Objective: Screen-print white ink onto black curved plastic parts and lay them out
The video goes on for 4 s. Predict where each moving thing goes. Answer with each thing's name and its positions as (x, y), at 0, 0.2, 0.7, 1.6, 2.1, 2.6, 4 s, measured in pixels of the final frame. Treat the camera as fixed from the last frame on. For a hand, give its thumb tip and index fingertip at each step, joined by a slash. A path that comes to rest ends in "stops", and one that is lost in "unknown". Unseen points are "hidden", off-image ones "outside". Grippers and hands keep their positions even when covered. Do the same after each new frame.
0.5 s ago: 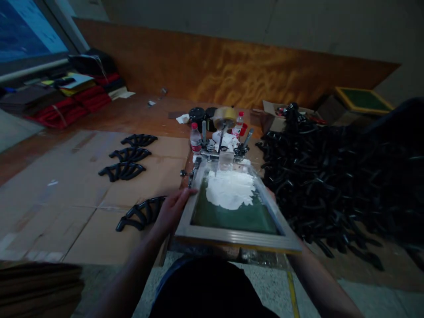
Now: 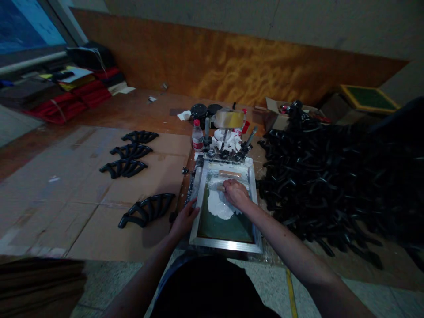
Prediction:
aluminium screen-printing frame: (227, 205) (226, 205) (227, 206) (245, 168) stops
small ink squeegee: (222, 186) (216, 205) (220, 212) (229, 146) stops
bunch of black curved plastic parts: (147, 208) (147, 208) (147, 208) (147, 208) (147, 208) (149, 208) (139, 205)
black curved plastic handle: hidden hidden hidden (223, 202) (130, 228) (127, 225) (117, 214)
black curved plastic handle: hidden hidden hidden hidden hidden (240, 191) (216, 200)
left hand: (198, 208)/(196, 199) (198, 208)/(196, 199) (199, 208)/(196, 200) (207, 189)/(213, 194) (140, 222)/(147, 224) (136, 220)/(144, 230) (130, 214)/(122, 223)
right hand: (225, 191)/(223, 189) (223, 210)/(219, 210) (226, 218)/(219, 215) (226, 204)/(227, 201) unknown

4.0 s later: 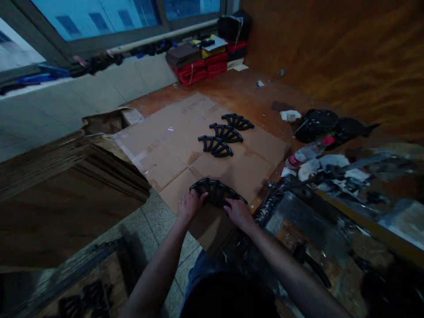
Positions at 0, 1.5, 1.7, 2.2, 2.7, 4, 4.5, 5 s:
aluminium screen-printing frame: (388, 201) (388, 201) (388, 201) (330, 289) (315, 273) outside (421, 275) (421, 275)
small ink squeegee: (417, 227) (417, 227) (417, 227) (417, 227) (332, 287) outside stops
bunch of black curved plastic parts: (216, 192) (200, 163) stops
black curved plastic handle: (199, 188) (191, 160) stops
black curved plastic handle: (310, 262) (243, 208) (242, 208) (238, 210) stops
black curved plastic handle: hidden (300, 266) (310, 267) hidden hidden (311, 265) (236, 201) (238, 214)
black curved plastic handle: hidden hidden hidden hidden hidden hidden (344, 314) (320, 277)
left hand: (206, 193)/(195, 195) (238, 208)/(236, 199) (299, 220)/(289, 213) (295, 259)/(283, 233) (279, 248)/(272, 230) (364, 255)/(341, 242) (243, 208)/(235, 210) (285, 207)/(273, 209)
right hand: (226, 207)/(225, 199) (319, 262)/(310, 251) outside/(368, 313) outside (319, 279)/(311, 271) (315, 273)/(319, 273) outside/(334, 316) (340, 300)/(327, 277)

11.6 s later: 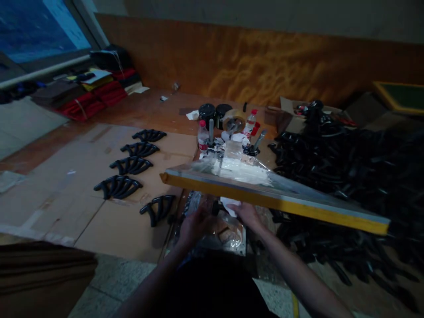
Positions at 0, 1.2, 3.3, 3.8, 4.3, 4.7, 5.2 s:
aluminium screen-printing frame: (248, 184) (248, 184) (246, 199) (224, 214) stops
small ink squeegee: (233, 152) (233, 152) (233, 152) (225, 182) (227, 193) (217, 206) (213, 213)
white wiping tissue: (230, 206) (213, 198) hidden hidden hidden hidden hidden
left hand: (209, 215)/(208, 213) (212, 217)/(210, 214) (178, 179)/(196, 184) (197, 214)/(196, 201) stops
right hand: (224, 204)/(223, 200) (214, 205)/(214, 202) (281, 188)/(281, 188) (231, 185)/(232, 169) (231, 198)/(233, 195) (224, 209)/(219, 208) (227, 218)/(221, 216)

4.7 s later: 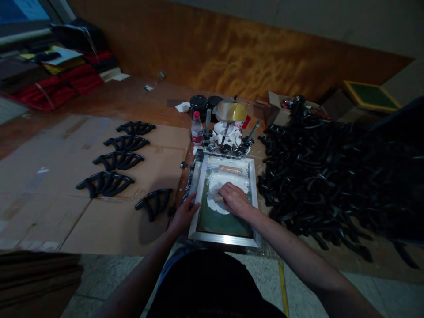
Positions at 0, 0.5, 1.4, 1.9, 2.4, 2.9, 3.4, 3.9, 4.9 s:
aluminium screen-printing frame: (225, 200) (226, 201) (247, 164) (244, 163) (244, 163) (232, 202) (226, 199) (226, 201) (239, 160)
small ink squeegee: (219, 193) (216, 200) (230, 140) (230, 140) (230, 140) (230, 140) (222, 199) (222, 192) (230, 139)
black curved plastic handle: hidden hidden (220, 197) (187, 205) (138, 218) stops
black curved plastic handle: hidden hidden hidden (273, 189) (230, 197) hidden hidden hidden (203, 215)
left hand: (198, 204)/(196, 194) (199, 203)/(196, 194) (201, 169)/(206, 171) unknown
right hand: (224, 197)/(220, 196) (227, 205)/(221, 204) (228, 200)/(228, 198) (271, 194)/(266, 192) (236, 199)/(227, 193) (256, 178)/(257, 177) (229, 203)/(224, 202) (225, 198)/(218, 194) (218, 209)/(216, 210)

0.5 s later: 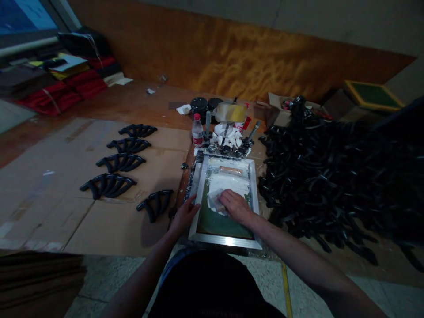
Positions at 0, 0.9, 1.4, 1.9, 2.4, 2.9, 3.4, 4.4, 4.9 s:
aluminium screen-printing frame: (226, 201) (246, 165) (243, 163) (243, 163) (231, 203) (227, 200) (227, 201) (239, 161) (239, 161)
small ink squeegee: (216, 201) (230, 141) (230, 141) (230, 141) (230, 141) (222, 200) (221, 192) (230, 139) (230, 139)
black curved plastic handle: hidden (220, 198) (188, 206) (139, 218) stops
black curved plastic handle: hidden hidden (274, 190) (230, 197) hidden hidden hidden (203, 215) (166, 223)
left hand: (199, 204)/(196, 195) (201, 169)/(206, 171) unknown
right hand: (228, 205)/(222, 204) (228, 200)/(229, 199) (272, 195)/(267, 192) (237, 200)/(228, 194) (256, 178)/(257, 178) (229, 204)/(224, 202) (225, 199)/(218, 194) (219, 210)/(216, 210) (275, 199)/(272, 196)

